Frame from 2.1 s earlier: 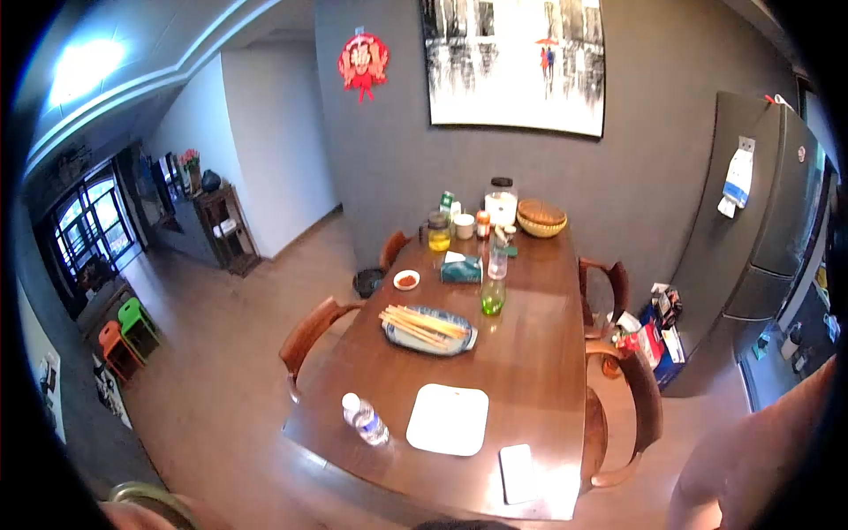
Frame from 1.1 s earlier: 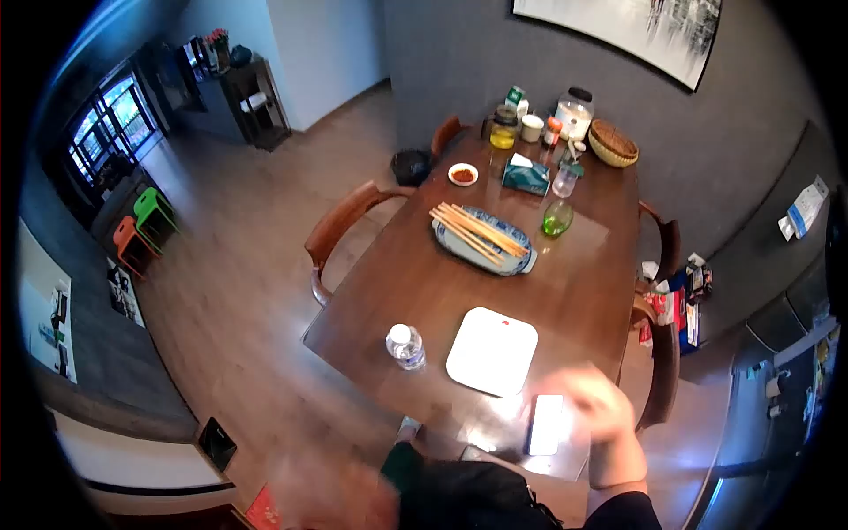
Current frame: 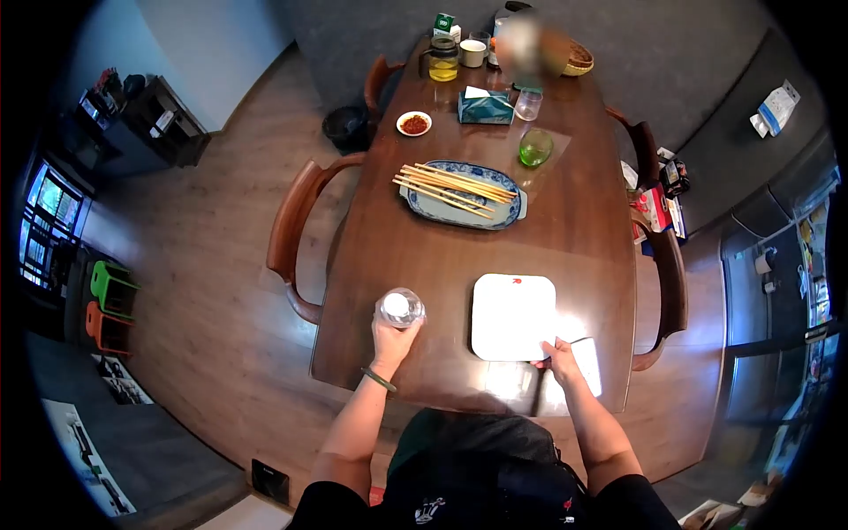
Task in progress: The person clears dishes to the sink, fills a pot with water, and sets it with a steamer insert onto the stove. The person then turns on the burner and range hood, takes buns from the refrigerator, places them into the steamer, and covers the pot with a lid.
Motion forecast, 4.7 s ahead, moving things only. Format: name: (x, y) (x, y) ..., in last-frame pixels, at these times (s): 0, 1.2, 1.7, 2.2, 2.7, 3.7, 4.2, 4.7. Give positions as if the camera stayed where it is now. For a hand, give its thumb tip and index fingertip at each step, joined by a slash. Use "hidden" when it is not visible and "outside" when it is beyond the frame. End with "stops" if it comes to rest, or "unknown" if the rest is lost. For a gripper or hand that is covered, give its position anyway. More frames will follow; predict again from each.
white square plate with red logo: (514, 318) (481, 312) (477, 316) (483, 316) (483, 321) (480, 351) (573, 375) (718, 408)
blue-and-white oval platter: (462, 196) (462, 196) (462, 196) (462, 196) (462, 200) (521, 226) (700, 398) (708, 487)
bunch of wooden chopsticks: (454, 187) (454, 187) (451, 184) (465, 184) (528, 190) (596, 246) (707, 464) outside
left hand: (421, 320)/(400, 301) (453, 345)/(446, 324) (454, 351)/(445, 330) (455, 351)/(448, 330) (458, 355)/(450, 335) (440, 383)/(440, 354) (539, 415)/(537, 374) (707, 430)/(708, 408)
right hand: (543, 341)/(538, 342) (523, 248)/(528, 247) (437, 191)/(444, 171) (462, 181)/(462, 173) (508, 197)/(523, 199) (574, 245)/(580, 244) (714, 451)/(715, 443) (701, 523)/(701, 522)

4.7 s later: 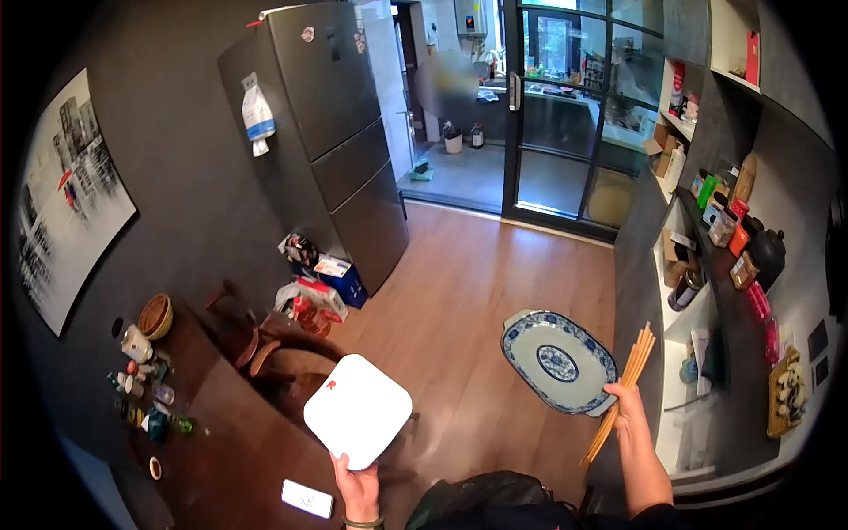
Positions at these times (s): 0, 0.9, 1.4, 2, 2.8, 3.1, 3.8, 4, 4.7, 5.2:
white square plate with red logo: (358, 411) (452, 169) (423, 140) (421, 109) (435, 86) (459, 82) (482, 75) (483, 72) (487, 76) (488, 78)
blue-and-white oval platter: (558, 362) (534, 167) (474, 115) (453, 87) (468, 71) (484, 67) (498, 53) (498, 53) (506, 68) (507, 71)
bunch of wooden chopsticks: (621, 394) (566, 180) (496, 117) (469, 92) (480, 77) (495, 75) (508, 64) (508, 63) (516, 77) (517, 83)
left hand: (343, 455)/(336, 435) (441, 180)/(434, 178) (418, 144)/(411, 146) (413, 111)/(411, 113) (431, 88)/(428, 89) (453, 83)/(454, 85) (475, 74)/(477, 76) (477, 71)/(478, 73) (485, 74)/(483, 76) (486, 76)/(484, 78)
right hand: (606, 385)/(609, 377) (571, 194)/(573, 196) (502, 132)/(505, 133) (473, 106)/(474, 107) (489, 89)/(490, 89) (503, 87)/(505, 86) (512, 75)/(513, 75) (514, 74)/(515, 73) (517, 88)/(518, 88) (518, 94)/(520, 94)

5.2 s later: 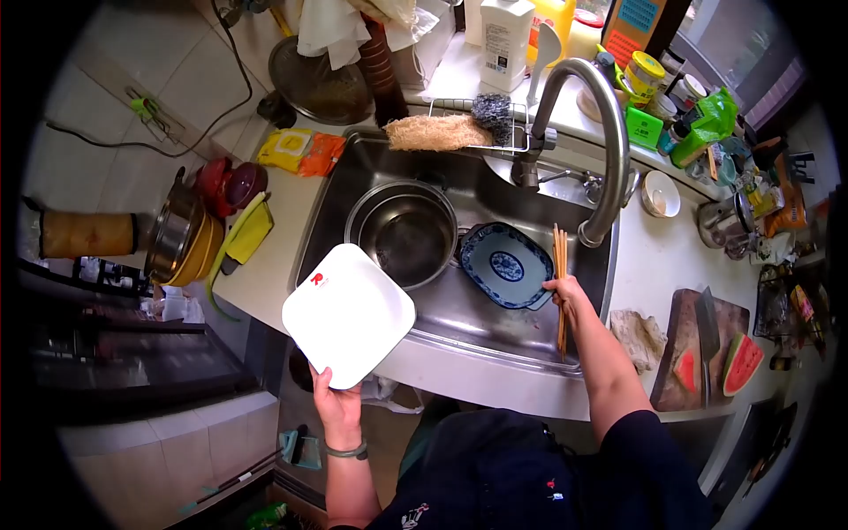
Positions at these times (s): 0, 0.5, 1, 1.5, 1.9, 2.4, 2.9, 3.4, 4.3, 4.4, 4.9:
white square plate with red logo: (348, 315) (317, 322) (361, 310) (404, 315) (407, 311) (432, 308) (509, 283) (520, 286) stops
blue-and-white oval platter: (506, 265) (491, 256) (478, 221) stops
bunch of wooden chopsticks: (560, 288) (560, 291) (530, 262) (508, 267) (483, 245) stops
left hand: (326, 371)/(320, 347) (309, 369)/(298, 352) (341, 360)/(327, 335) (376, 363)/(363, 335) (380, 359)/(367, 329) (409, 347)/(394, 318) (486, 298)/(482, 279) (493, 298)/(492, 292) (516, 271)/(531, 276) (505, 272)/(524, 274) (530, 263)/(536, 255)
right hand: (543, 284)/(552, 284) (545, 291)/(554, 293) (529, 278)/(539, 269) (506, 271)/(509, 254) (556, 173)/(553, 171) (526, 268)/(520, 268) (537, 291)/(534, 287) (549, 291)/(550, 286) (528, 269)/(515, 271) (520, 274)/(503, 276) (539, 269)/(526, 267)

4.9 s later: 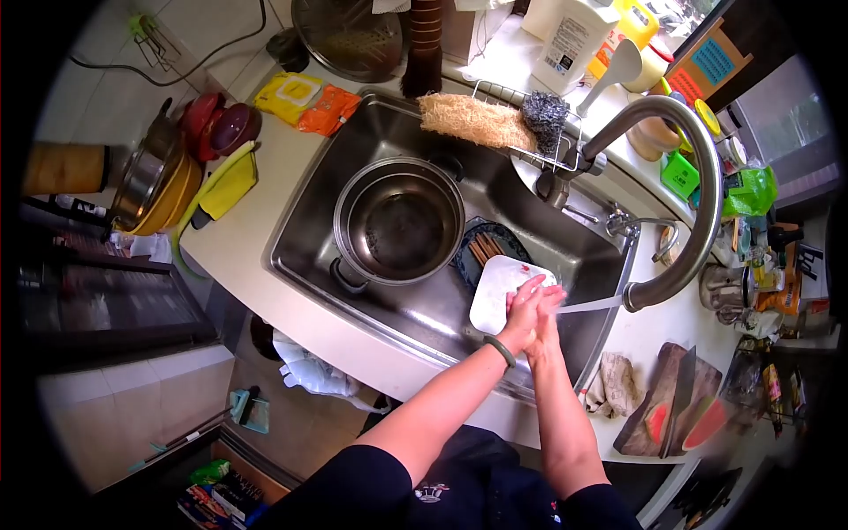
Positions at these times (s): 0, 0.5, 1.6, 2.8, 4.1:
steel pot with black handles: (399, 221) (399, 221) (399, 221) (480, 281) (527, 347)
left hand: (538, 287)/(545, 278) (510, 284)/(524, 289) (352, 271)/(325, 275) (398, 331)/(401, 322) (441, 399)/(448, 388)
right hand: (544, 294)/(529, 286) (534, 288)/(523, 285) (583, 198)/(571, 214) (589, 230)/(589, 214) (621, 300)/(621, 294)

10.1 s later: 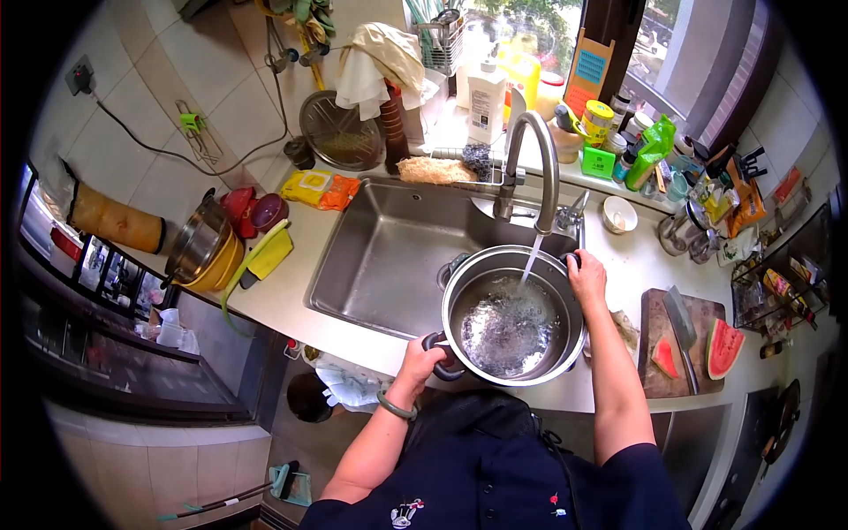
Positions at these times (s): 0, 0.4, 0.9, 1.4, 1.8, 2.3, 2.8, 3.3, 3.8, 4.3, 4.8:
left hand: (444, 354)/(450, 348) (444, 353)/(449, 348) (443, 354)/(448, 347) (442, 352)/(448, 345) (452, 338)/(443, 338) (433, 332)/(431, 325) stops
right hand: (571, 257)/(577, 255) (570, 256)/(576, 255) (563, 259)/(570, 248) (556, 268)/(562, 263) (557, 270)/(564, 267) (558, 270)/(565, 263) (556, 269)/(563, 260) (534, 228)/(536, 218) stops

